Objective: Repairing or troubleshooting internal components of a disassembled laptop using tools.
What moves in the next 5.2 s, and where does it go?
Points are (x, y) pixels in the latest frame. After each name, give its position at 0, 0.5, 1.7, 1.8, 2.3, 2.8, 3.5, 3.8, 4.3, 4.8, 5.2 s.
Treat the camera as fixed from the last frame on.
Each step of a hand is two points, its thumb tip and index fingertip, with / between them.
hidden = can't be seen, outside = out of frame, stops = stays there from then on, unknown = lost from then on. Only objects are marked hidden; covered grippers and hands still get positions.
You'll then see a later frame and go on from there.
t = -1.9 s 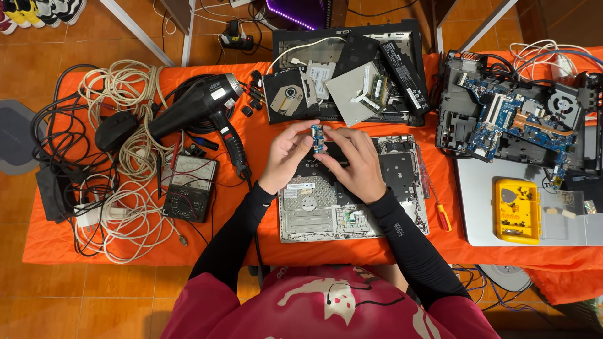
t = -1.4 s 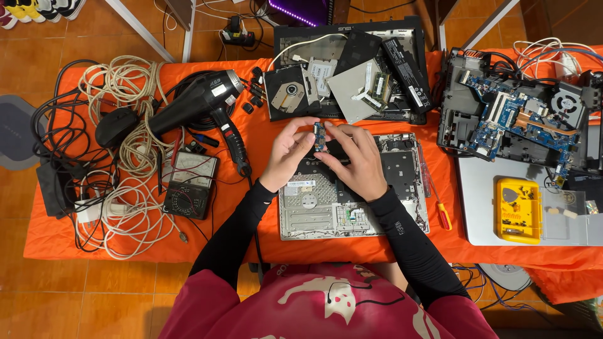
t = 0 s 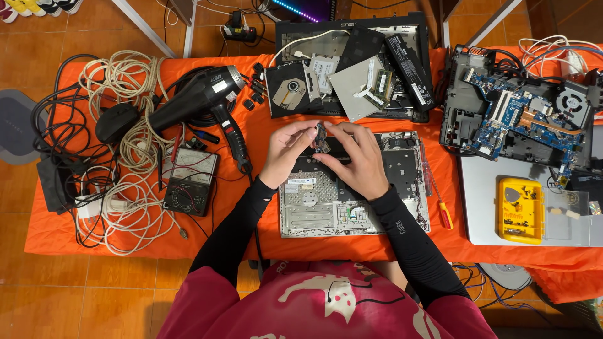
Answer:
small blue circuit board: (319, 137) (319, 137) (320, 143) (321, 143) (321, 143) (320, 143) (320, 143) (317, 135) (324, 132) (323, 130) (338, 152)
left hand: (312, 134)/(318, 125) (310, 134)/(317, 124) (315, 144)/(319, 121) (315, 145)/(320, 122) (316, 147)/(321, 121) (312, 139)/(322, 128) (312, 143)/(314, 136) (311, 139)/(311, 132) (313, 139)/(315, 121) (313, 138)/(312, 123) (335, 157)/(330, 146)
right hand: (317, 159)/(329, 124) (317, 159)/(328, 125) (316, 163)/(330, 127) (315, 163)/(330, 127) (315, 163)/(330, 128) (316, 161)/(329, 128) (321, 162)/(324, 129) (325, 155)/(330, 126) (338, 139)/(340, 128) (338, 133)/(338, 125) (367, 124)/(366, 112)

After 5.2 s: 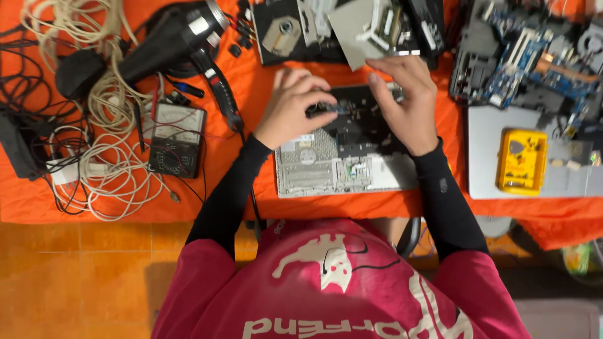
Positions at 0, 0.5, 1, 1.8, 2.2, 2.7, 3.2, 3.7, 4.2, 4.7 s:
small blue circuit board: (336, 108) (341, 119) (322, 126) stops
red multimeter probe: (155, 101) (155, 101) (155, 101) (147, 100) (143, 100) (136, 92) (135, 104) (221, 113) (334, 125) (361, 113)
black multimeter probe: (139, 127) (139, 127) hidden hidden hidden hidden hidden hidden hidden (121, 199)
left hand: (333, 114)/(327, 102) (332, 128)/(329, 117) (305, 107)/(300, 96) (148, 116)/(135, 118) (138, 110)/(133, 115) (135, 112)/(131, 116) (136, 122)/(130, 124) (141, 139)/(133, 142) (267, 171)/(257, 161) (133, 197)/(125, 187)
right hand: (371, 74)/(371, 60) (379, 77)/(377, 70) (366, 80)/(361, 75) (352, 81)/(347, 73) (353, 77)/(349, 70) (352, 72)/(348, 65) (349, 83)/(346, 75) (329, 101)/(324, 93) (307, 130)/(300, 120) (353, 101)/(346, 87)

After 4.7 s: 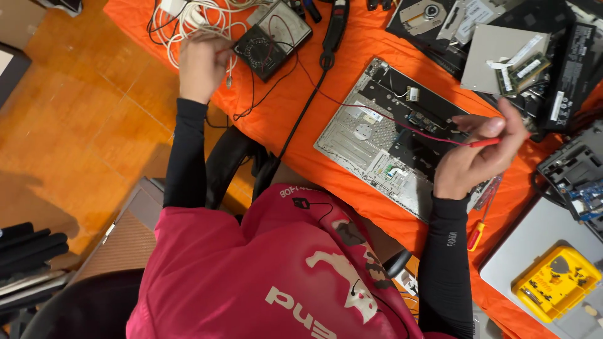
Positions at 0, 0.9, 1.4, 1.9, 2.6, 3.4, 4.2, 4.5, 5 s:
red multimeter probe: (488, 142) (507, 155) (478, 157) (477, 154) (476, 154) (473, 152) (472, 153) (475, 159) (476, 161)
black multimeter probe: (226, 49) (438, 79) (440, 111) (438, 118) (436, 125) (440, 116) (434, 116) (433, 121) (434, 122)
left hand: (230, 56)/(232, 42) (440, 75)/(444, 73) (437, 108)/(446, 106) (433, 110)/(446, 115) (433, 122)/(446, 123) (433, 119)/(447, 114) (430, 116)/(446, 114) (424, 121)/(442, 119) (429, 124)/(446, 118)
right hand: (502, 125)/(502, 109) (503, 140)/(499, 129) (454, 158)/(462, 146) (454, 155)/(458, 146) (452, 154)/(455, 146) (448, 151)/(450, 144) (451, 150)/(454, 146) (453, 155)/(456, 149) (453, 157)/(454, 150)

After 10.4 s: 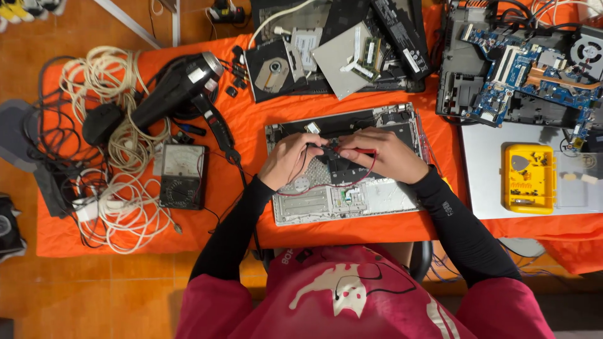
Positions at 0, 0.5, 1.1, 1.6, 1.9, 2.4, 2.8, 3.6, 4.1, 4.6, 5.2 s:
small blue circuit board: (332, 145) (332, 145) (332, 145) (332, 145) (332, 145) (332, 145) (330, 138) (334, 140) (336, 137) (335, 140) (171, 106)
red multimeter probe: (357, 151) (354, 148) (355, 149) (361, 134) (367, 124) (374, 114) (377, 118) (372, 137) (370, 137) (377, 136) (324, 96)
black multimeter probe: (314, 145) (310, 144) (308, 144) (219, 139) (120, 174) (128, 180) stops
left hand: (321, 149)/(317, 138) (316, 149)/(311, 138) (314, 148)/(309, 138) (221, 144)/(213, 140) (123, 176)/(102, 176) (299, 142)/(296, 119) (319, 148)/(313, 141) (319, 141)/(316, 134) (319, 141)/(318, 134) (319, 141)/(316, 134) (176, 117)/(167, 114)
right hand: (345, 157)/(342, 150) (336, 155)/(334, 148) (340, 155)/(338, 149) (337, 148)/(336, 136) (343, 131)/(348, 124) (358, 121)/(359, 112) (362, 121)/(357, 114) (357, 137)/(354, 136) (357, 138)/(355, 135) (364, 138)/(363, 137) (304, 105)/(305, 103)

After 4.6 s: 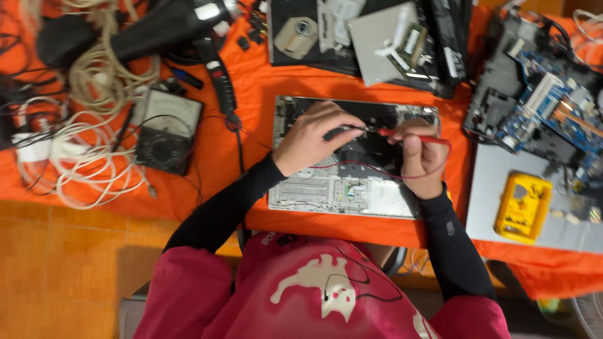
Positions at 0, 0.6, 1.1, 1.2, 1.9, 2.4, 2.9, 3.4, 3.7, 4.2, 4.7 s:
small blue circuit board: (364, 129) (184, 47) (175, 123) (222, 97) (208, 1) (119, 19) (179, 17) (241, 22) (241, 24) (239, 23) (242, 38)
red multimeter probe: (415, 137) (377, 80) (166, 81) (123, 84) stops
black hair dryer: (179, 25) (179, 25) (179, 25) (179, 25) (179, 25) (147, 5) (294, 6) (350, 44) (356, 42) (348, 44) (347, 42)
left hand: (357, 130)/(357, 122) (205, 63)/(194, 57) (174, 136)/(159, 133) (214, 114)/(201, 108) (207, 14)/outside (106, 29)/(88, 9) (154, 33)/(145, 19) (243, 43)/(233, 31) (252, 46)/(224, 23) (247, 46)/(217, 29) (241, 44)/(216, 26)
right hand: (410, 140)/(404, 137) (361, 87)/(360, 84) (191, 60)/(193, 21) (243, 66)/(240, 31) (291, 45)/(290, 33) (187, 53)/(206, 43) (318, 80)/(336, 55) (346, 105)/(358, 92) (343, 108)/(353, 91) stops

